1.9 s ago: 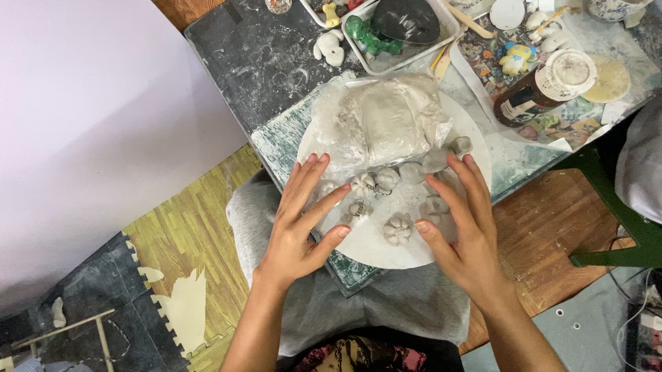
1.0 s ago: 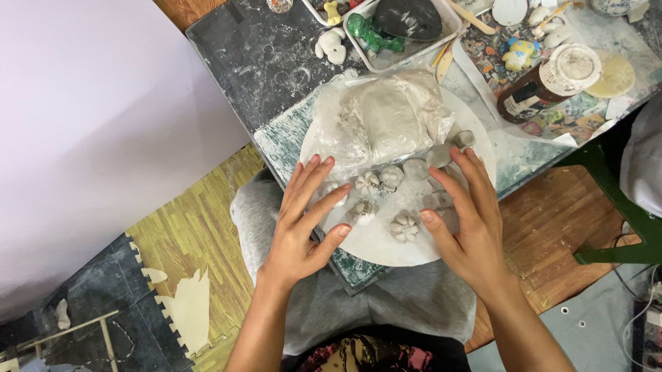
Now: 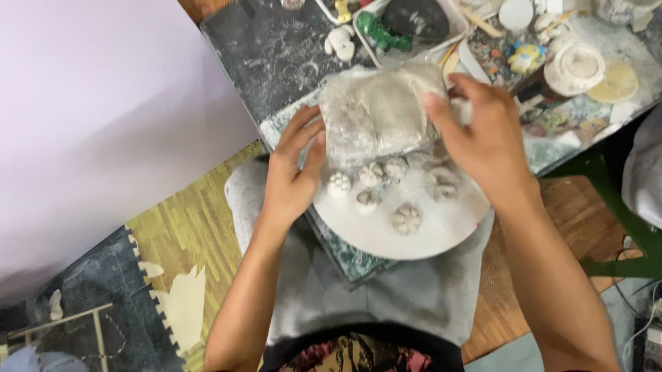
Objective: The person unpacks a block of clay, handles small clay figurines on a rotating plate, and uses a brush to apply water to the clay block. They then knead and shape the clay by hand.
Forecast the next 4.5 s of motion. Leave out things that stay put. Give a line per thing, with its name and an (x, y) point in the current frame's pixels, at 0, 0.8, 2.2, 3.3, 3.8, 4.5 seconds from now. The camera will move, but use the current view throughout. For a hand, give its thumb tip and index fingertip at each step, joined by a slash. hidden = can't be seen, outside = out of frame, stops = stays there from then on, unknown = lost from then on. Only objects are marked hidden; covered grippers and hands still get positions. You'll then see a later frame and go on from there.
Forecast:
clay block in plastic bag: (383, 112) (398, 107) (358, 67) (362, 74) (354, 67) (349, 91)
left hand: (324, 140)/(328, 123) (337, 121)/(339, 97) (290, 46)/(303, 47) (299, 44)/(310, 46) (266, 37)/(276, 31) (259, 69)/(275, 51)
right hand: (428, 100)/(450, 78) (429, 73)/(448, 63) outside (387, 22)/(387, 40) (400, 22)/(404, 48) (412, 60)/(416, 79)

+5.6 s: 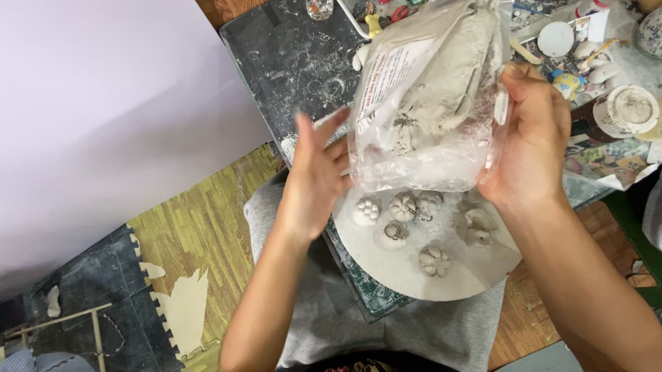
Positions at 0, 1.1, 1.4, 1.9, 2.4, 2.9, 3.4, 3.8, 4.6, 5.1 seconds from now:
clay block in plastic bag: (432, 91) (299, 75) (294, 82) (291, 106) (313, 105) stops
clay paw figurine: (366, 211) (366, 211) (366, 211) (366, 211) (366, 211) (366, 211) (366, 211) (394, 224) (386, 204) (387, 212)
round clay figurine keychain: (403, 207) (403, 207) (403, 207) (403, 207) (410, 211) (428, 212) (417, 185) (421, 167) (413, 166) (413, 166)
left hand: (304, 118)/(350, 112) (253, 116)/(298, 78) (242, 77)/(270, 59) (281, 97)/(289, 99) (307, 93)/(304, 95) (329, 155)/(328, 137) (380, 178)/(396, 151) (398, 256)/(411, 216) (368, 208)/(381, 151) (375, 231)/(396, 165)
right hand: (517, 80)/(503, 76) (389, 181)/(407, 138) (430, 213)/(419, 170) (415, 235)/(389, 191) (414, 237)/(391, 187) (444, 233)/(444, 175) (427, 209)/(435, 146) (425, 190)/(417, 144) (396, 239)/(393, 176) (399, 231)/(394, 197)

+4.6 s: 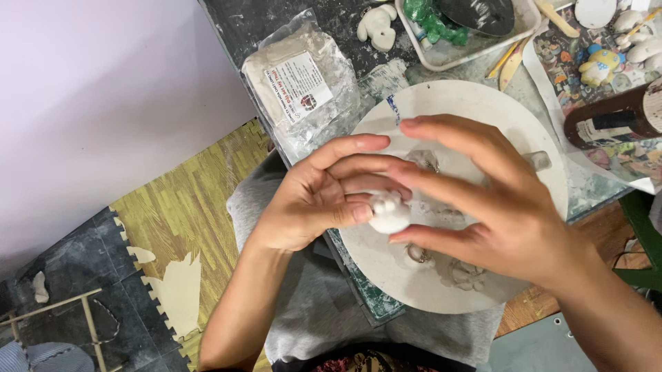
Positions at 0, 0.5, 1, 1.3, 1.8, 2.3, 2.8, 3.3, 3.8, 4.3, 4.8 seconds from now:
clay paw figurine: (389, 212) (391, 222) (371, 155) (339, 14) (326, 18) (332, 19) stops
round clay figurine keychain: (421, 161) (421, 161) (421, 161) (421, 161) (422, 162) (443, 157) (436, 178) (419, 194) (436, 175) (422, 162) (415, 177)
left hand: (366, 210)/(381, 140) (375, 237)/(399, 157) (361, 179)/(371, 132) (346, 27)/outside (335, 33)/outside (419, 166)/(433, 126) (415, 195)/(438, 135) (410, 217)/(431, 171) (419, 209)/(439, 151) (427, 190)/(414, 142) (416, 199)/(408, 147)
right hand: (400, 247)/(397, 178) (403, 235)/(398, 201) (413, 243)/(424, 181) (417, 200)/(435, 149) (408, 186)/(431, 149) (442, 185)/(447, 125) (435, 207)/(444, 146) (477, 221)/(481, 172) (497, 114)/(515, 66) (485, 81)/(502, 19) (449, 133)/(439, 73)

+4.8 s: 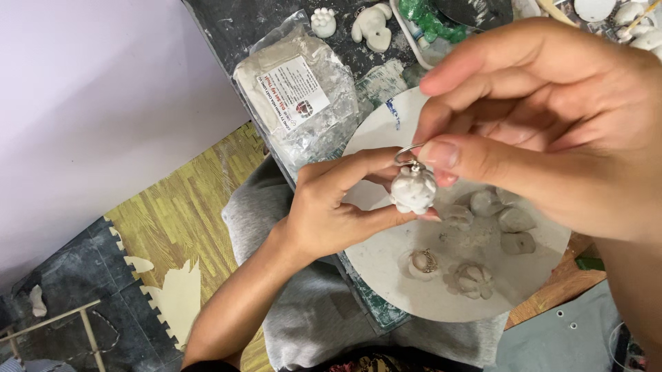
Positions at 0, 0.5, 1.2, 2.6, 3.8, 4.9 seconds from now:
round clay figurine keychain: (414, 190) (408, 205) (391, 170) (359, 54) (357, 59) (357, 59)
small white clay keychain: (423, 263) (423, 263) (423, 263) (423, 263) (412, 249) (426, 256)
left hand: (415, 207)/(405, 155) (421, 237)/(415, 168) (411, 186)/(399, 139) (318, 85)/(319, 68) (415, 268)/(436, 213) (435, 280)/(429, 241)
right hand: (448, 142)/(436, 82) (421, 133)/(412, 73) (432, 117)/(422, 63) (384, 39)/(393, 15) (430, 284)/(431, 248) (496, 212)/(480, 210)

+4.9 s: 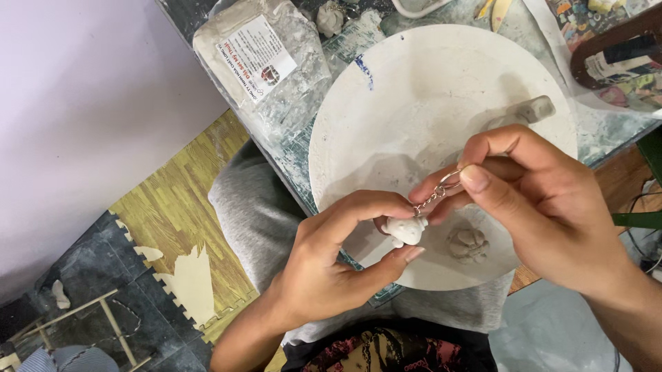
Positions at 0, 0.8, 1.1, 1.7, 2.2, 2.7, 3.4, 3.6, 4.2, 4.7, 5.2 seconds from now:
small white clay keychain: (404, 229) (381, 220) (384, 220) (397, 250) (367, 200) outside outside stops
flower-shaped clay figurine: (468, 244) (468, 244) (468, 244) (468, 244) (468, 244) (468, 244) (468, 244) (468, 244) (455, 239) (447, 218) (442, 257)
small clay animal figurine: (435, 177) (435, 177) (435, 177) (435, 177) (435, 177) (435, 177) (435, 177) (435, 177) (415, 189) (387, 215) (377, 210)
left hand: (415, 253)/(404, 212) (378, 237)/(388, 204) (387, 242)/(391, 197) (404, 270)/(404, 238) (378, 223)/(370, 190) (264, 14)/(258, 2) (306, 60)/(310, 70) (416, 191)/(415, 153) (415, 211)/(421, 172) (388, 230)/(385, 196) (379, 223)/(373, 198)
right hand: (476, 175)/(460, 175) (486, 191)/(462, 184) (483, 195)/(461, 183) (434, 261)/(432, 232) (455, 218)/(438, 186) outside (408, 10)/outside (466, 138)/(471, 101) (450, 267)/(466, 214) (466, 248)/(448, 188) (423, 263)/(431, 224)

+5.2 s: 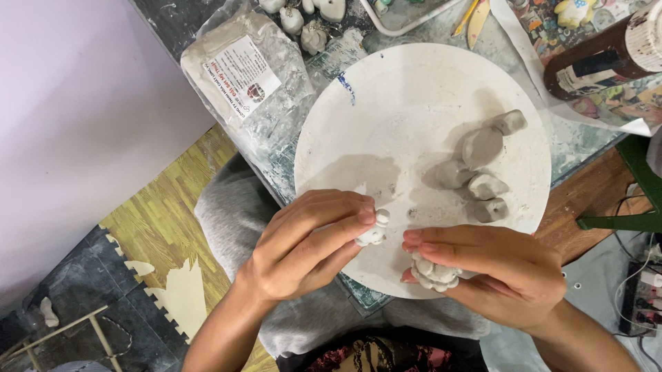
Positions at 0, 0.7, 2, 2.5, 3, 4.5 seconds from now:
flower-shaped clay figurine: (435, 271) (442, 286) (433, 243) outside outside outside
small clay animal figurine: (372, 227) (369, 225) (314, 186) outside outside outside
small rounded gray clay lump: (452, 174) (452, 174) (452, 174) (452, 174) (452, 174) (445, 158)
angular gray clay lump: (486, 186) (486, 186) (486, 186) (486, 186) (486, 186) (470, 172)
left hand: (374, 239)/(367, 217) (371, 236)/(363, 220) (326, 199)/(305, 166) outside outside (447, 180)/(474, 124)
right hand: (418, 278)/(424, 240) (434, 304)/(455, 260) (433, 265)/(431, 213) outside outside (479, 217)/(495, 168)

